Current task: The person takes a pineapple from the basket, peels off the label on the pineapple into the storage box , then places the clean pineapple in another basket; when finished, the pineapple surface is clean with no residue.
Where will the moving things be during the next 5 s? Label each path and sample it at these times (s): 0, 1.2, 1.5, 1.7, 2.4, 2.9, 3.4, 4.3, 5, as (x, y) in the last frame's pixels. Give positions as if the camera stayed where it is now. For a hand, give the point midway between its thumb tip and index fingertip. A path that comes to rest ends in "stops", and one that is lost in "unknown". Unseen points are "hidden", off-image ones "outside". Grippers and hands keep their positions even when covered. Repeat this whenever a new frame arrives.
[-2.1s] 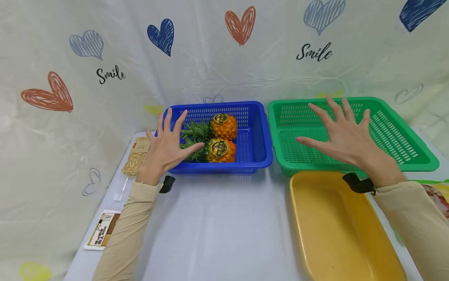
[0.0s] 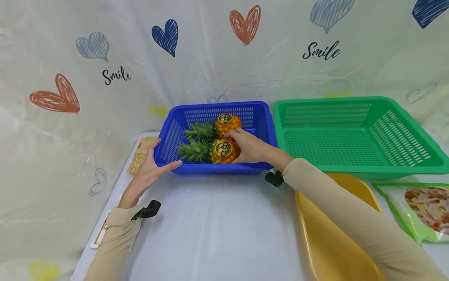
small pineapple with leafy crown: (214, 151) (213, 151) (213, 151) (213, 151) (216, 145) (228, 126) (225, 154) (237, 212) (238, 208)
round black and gold label sticker: (223, 149) (223, 149) (223, 149) (223, 149) (226, 144) (241, 122) (246, 154) (248, 208) (249, 203)
right hand: (232, 151) (229, 150) (229, 152) (228, 152) (231, 146) (244, 126) (247, 157) (251, 213) (252, 208)

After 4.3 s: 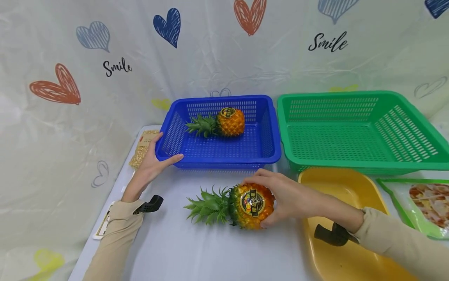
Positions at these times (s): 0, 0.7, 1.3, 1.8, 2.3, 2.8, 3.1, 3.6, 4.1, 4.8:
small pineapple with leafy crown: (240, 206) (240, 202) (242, 197) (242, 197) (242, 197) (243, 197) (242, 197) (248, 195) stops
round black and gold label sticker: (252, 202) (252, 197) (257, 194) (259, 192) (259, 192) (259, 192) (259, 192) (259, 192) (259, 192) (262, 186)
left hand: (175, 142) (175, 142) (174, 144) (174, 146) (229, 189) (233, 199) (234, 199) (239, 197) stops
right hand: (254, 207) (254, 202) (258, 199) (258, 200) (258, 200) (258, 200) (258, 200) (263, 195) (276, 188) (263, 184)

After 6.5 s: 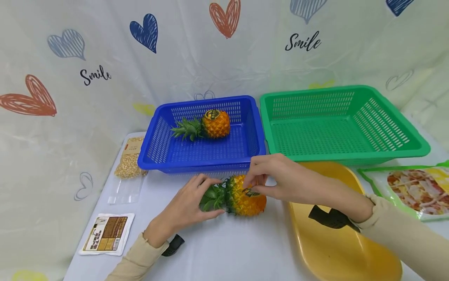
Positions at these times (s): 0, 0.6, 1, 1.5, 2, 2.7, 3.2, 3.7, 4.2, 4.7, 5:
round black and gold label sticker: (252, 191) (306, 189) (316, 204) (306, 215) stops
right hand: (256, 190) (317, 186) (319, 200) (311, 211) (310, 213) (307, 204) (275, 191) (251, 199) stops

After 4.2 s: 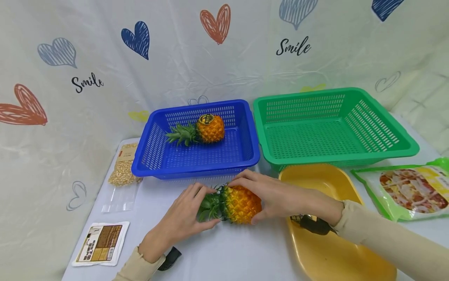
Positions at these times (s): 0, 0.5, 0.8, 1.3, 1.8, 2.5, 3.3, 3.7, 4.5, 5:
small pineapple with leafy crown: (233, 205) (233, 205) (232, 205) (237, 208) (276, 197) hidden (345, 130) (341, 138) (338, 142) (338, 142)
left hand: (225, 208) (225, 209) (225, 208) (227, 208) (214, 180) (278, 177) (283, 147) stops
right hand: (246, 204) (244, 204) (244, 205) (249, 206) (292, 194) (369, 125) (365, 128) (362, 135) stops

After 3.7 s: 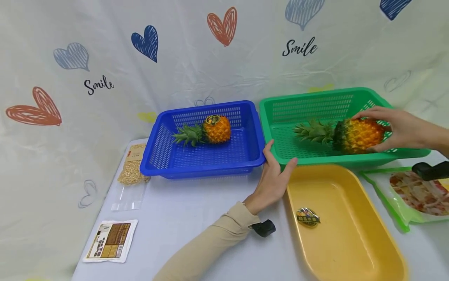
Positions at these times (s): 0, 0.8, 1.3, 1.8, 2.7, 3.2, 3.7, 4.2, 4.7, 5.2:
small pineapple with leafy crown: (348, 135) (346, 140) (346, 140) (344, 138) (338, 142) stops
right hand: (370, 135) (371, 138) (370, 138) (362, 135) (358, 141) (356, 137) (338, 123) (287, 127) (249, 119) (226, 118)

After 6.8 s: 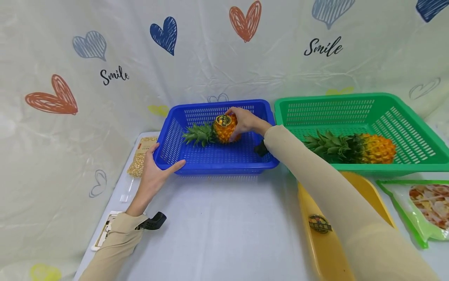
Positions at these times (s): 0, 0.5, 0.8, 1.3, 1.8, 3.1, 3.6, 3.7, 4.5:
small pineapple with leafy crown: (216, 130) (213, 128) (215, 117) (220, 145) (235, 199) (247, 202) (249, 203) (249, 203) (253, 201)
left hand: (174, 152) (174, 152) (175, 151) (176, 151) (174, 152) (174, 152) (174, 152) (175, 151) (242, 199)
right hand: (233, 127) (231, 125) (233, 116) (242, 141) (256, 193) (267, 202) stops

